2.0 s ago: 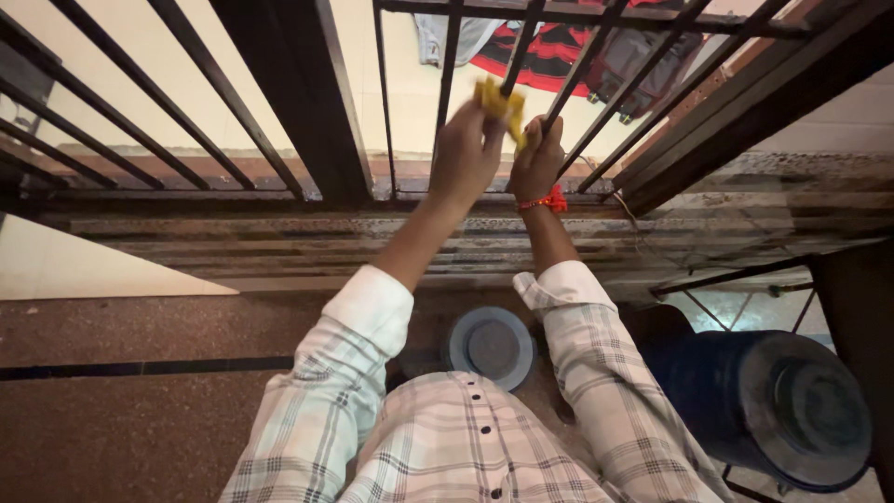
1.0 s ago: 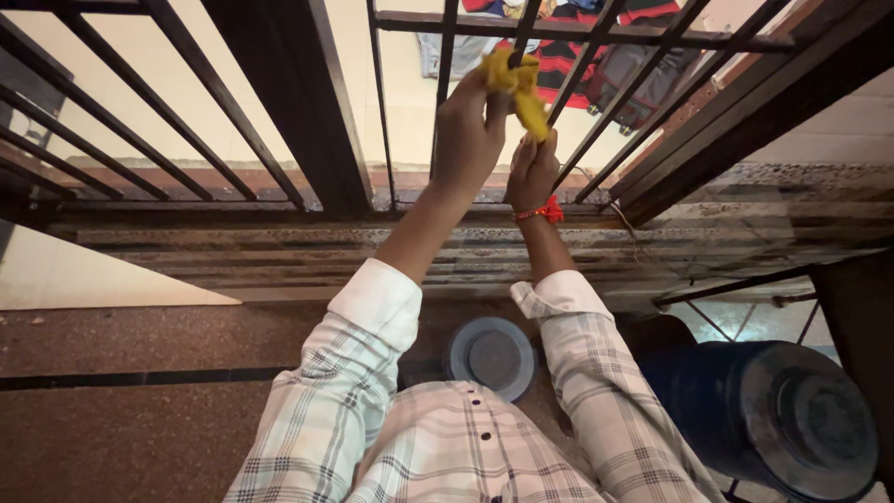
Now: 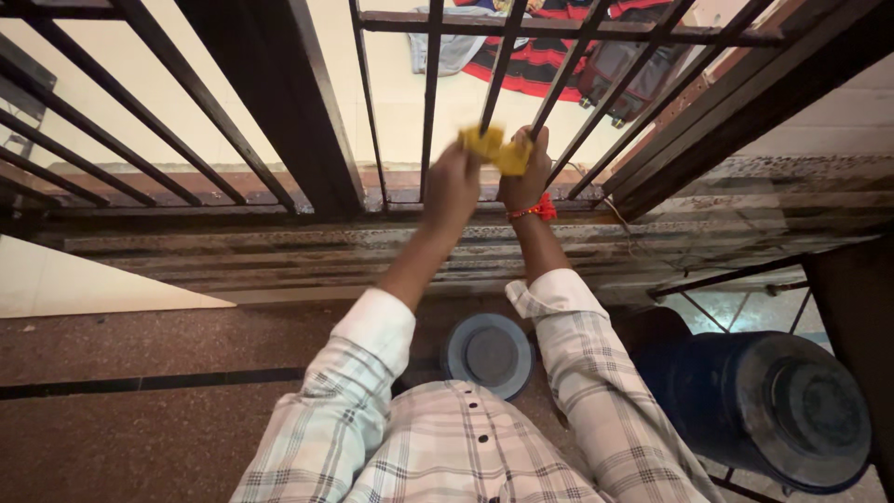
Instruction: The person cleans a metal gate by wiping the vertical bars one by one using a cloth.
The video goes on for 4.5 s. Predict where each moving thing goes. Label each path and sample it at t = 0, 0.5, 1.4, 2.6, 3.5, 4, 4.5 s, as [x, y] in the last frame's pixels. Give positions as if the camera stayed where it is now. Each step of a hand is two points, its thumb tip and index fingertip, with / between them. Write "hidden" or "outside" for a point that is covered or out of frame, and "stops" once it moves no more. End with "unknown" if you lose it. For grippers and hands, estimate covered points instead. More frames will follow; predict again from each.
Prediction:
yellow cloth: [494, 148] [486, 127] [484, 136] [493, 133] [484, 157] [495, 112] [481, 182]
left hand: [477, 148]/[478, 142] [482, 135]/[485, 127] [482, 147]/[481, 134] [480, 144]/[479, 120] [473, 170]/[471, 149] [491, 129]/[490, 105] [471, 192]/[465, 167]

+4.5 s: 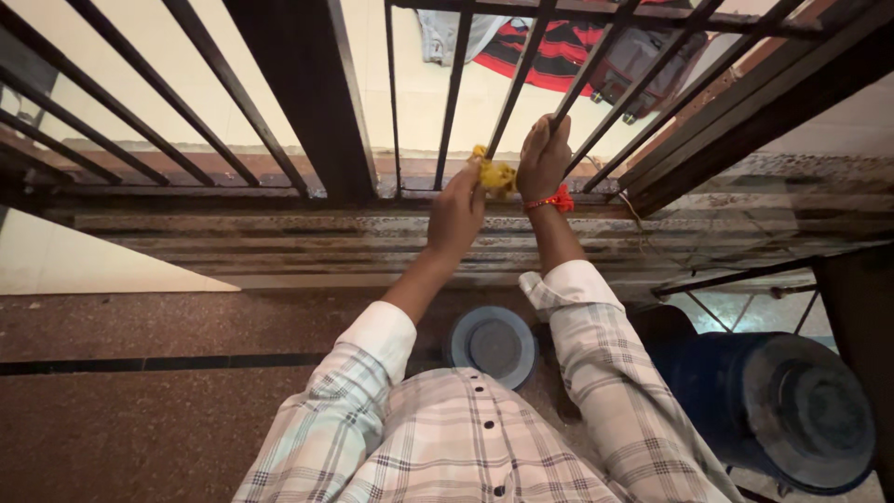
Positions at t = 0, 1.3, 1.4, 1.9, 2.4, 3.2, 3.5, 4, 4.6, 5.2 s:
yellow cloth: [493, 173] [505, 138] [514, 118] [485, 182] [509, 128] [516, 112] [487, 178] [522, 102] [510, 126] [486, 179]
left hand: [483, 183]/[478, 157] [492, 146]/[492, 112] [504, 128]/[497, 91] [477, 184]/[482, 161] [499, 130]/[495, 96] [500, 117]/[498, 83] [478, 181]/[483, 160] [507, 104]/[504, 72] [494, 133]/[498, 98] [476, 184]/[479, 163]

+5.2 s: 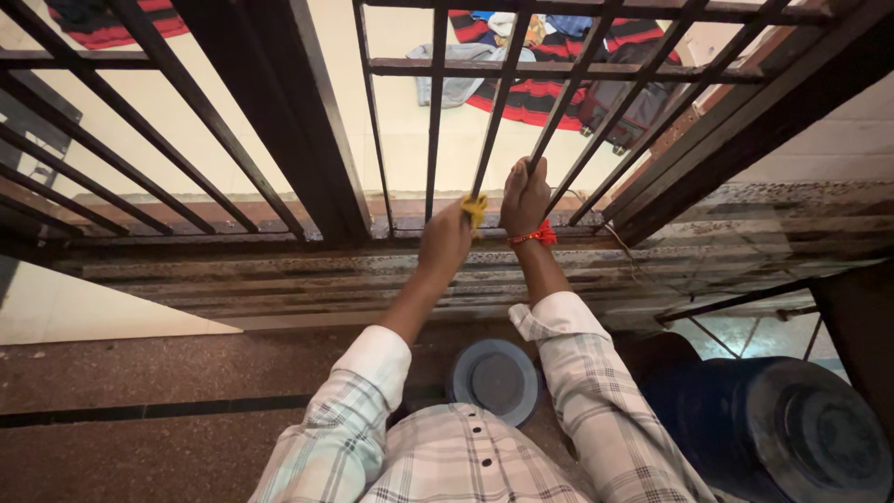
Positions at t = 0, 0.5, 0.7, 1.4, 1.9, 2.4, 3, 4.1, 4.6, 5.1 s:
yellow cloth: [475, 210] [491, 171] [471, 218] [471, 209] [428, 144] [432, 225] [456, 234] [540, 110] [508, 191] [501, 196]
left hand: [465, 214]/[468, 194] [484, 170]/[477, 143] [465, 221]/[468, 203] [462, 209]/[467, 193] [410, 150]/[403, 120] [421, 223]/[416, 196] [444, 238]/[439, 221] [487, 145]/[490, 144] [482, 145]/[482, 146] [480, 150]/[483, 147]
right hand: [521, 161]/[518, 165] [523, 162]/[521, 164] [521, 162]/[519, 167] [517, 162]/[512, 170] [518, 161]/[513, 168] [519, 159]/[514, 166] [474, 231]/[508, 196] [550, 124]/[570, 100] [516, 195]/[524, 181] [514, 201]/[515, 194]

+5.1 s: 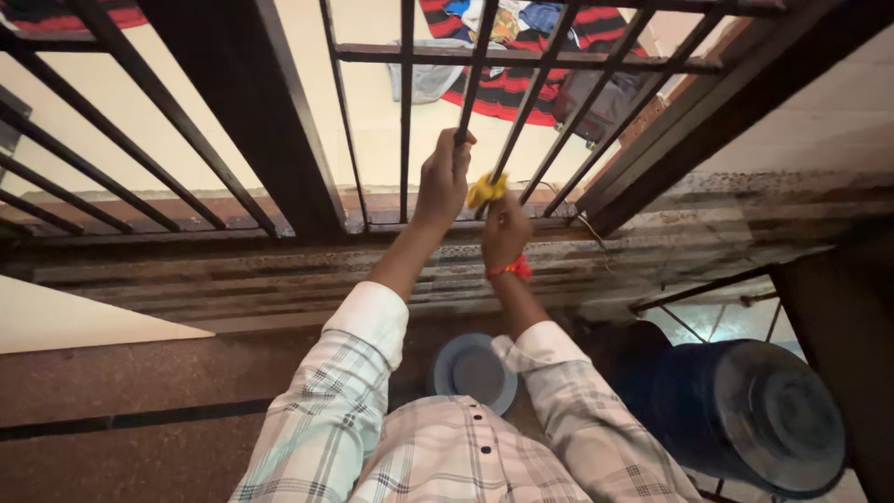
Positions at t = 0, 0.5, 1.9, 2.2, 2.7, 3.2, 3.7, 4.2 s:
yellow cloth: [486, 191] [520, 106] [494, 171] [508, 142] [493, 184] [489, 195] [516, 139] [496, 215]
right hand: [498, 197]/[500, 189] [536, 123]/[552, 98] [504, 178]/[513, 161] [518, 151]/[529, 135] [501, 190]/[511, 178] [499, 199]/[505, 186] [526, 147]/[537, 129] [498, 219]/[504, 204]

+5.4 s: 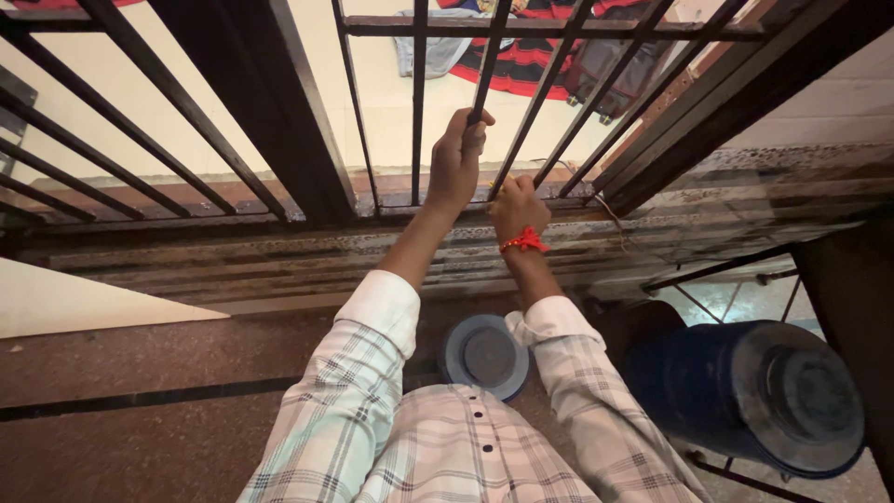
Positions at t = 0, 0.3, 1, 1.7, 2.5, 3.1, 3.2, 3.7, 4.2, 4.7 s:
yellow cloth: [491, 208] [488, 211] [506, 220] hidden hidden [536, 218] [475, 223] [549, 222] [534, 222] [519, 223]
left hand: [483, 122]/[488, 124] [481, 123]/[487, 126] [474, 145]/[481, 140] [478, 153]/[484, 148] [477, 155]/[482, 152] [476, 158]/[481, 155] [477, 159]/[482, 155] [478, 162]/[483, 160] stops
right hand: [500, 191]/[500, 185] [504, 209]/[499, 198] [519, 223]/[515, 202] [446, 217]/[450, 213] [460, 223]/[462, 218] [523, 211]/[525, 222] [475, 222]/[475, 224] [555, 216]/[560, 218] [458, 229]/[462, 229] [531, 216]/[534, 226]

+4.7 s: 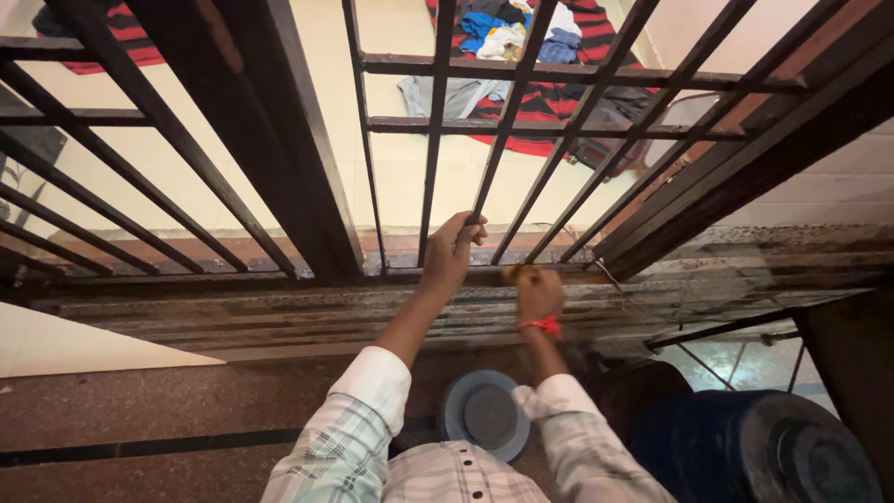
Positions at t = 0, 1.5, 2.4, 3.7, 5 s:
yellow cloth: [518, 274] [548, 271] [513, 271] [483, 269] [530, 266]
right hand: [530, 268]/[532, 277] [554, 268]/[558, 273] [527, 266]/[528, 274] [501, 269]/[504, 271] [535, 262]/[536, 272]

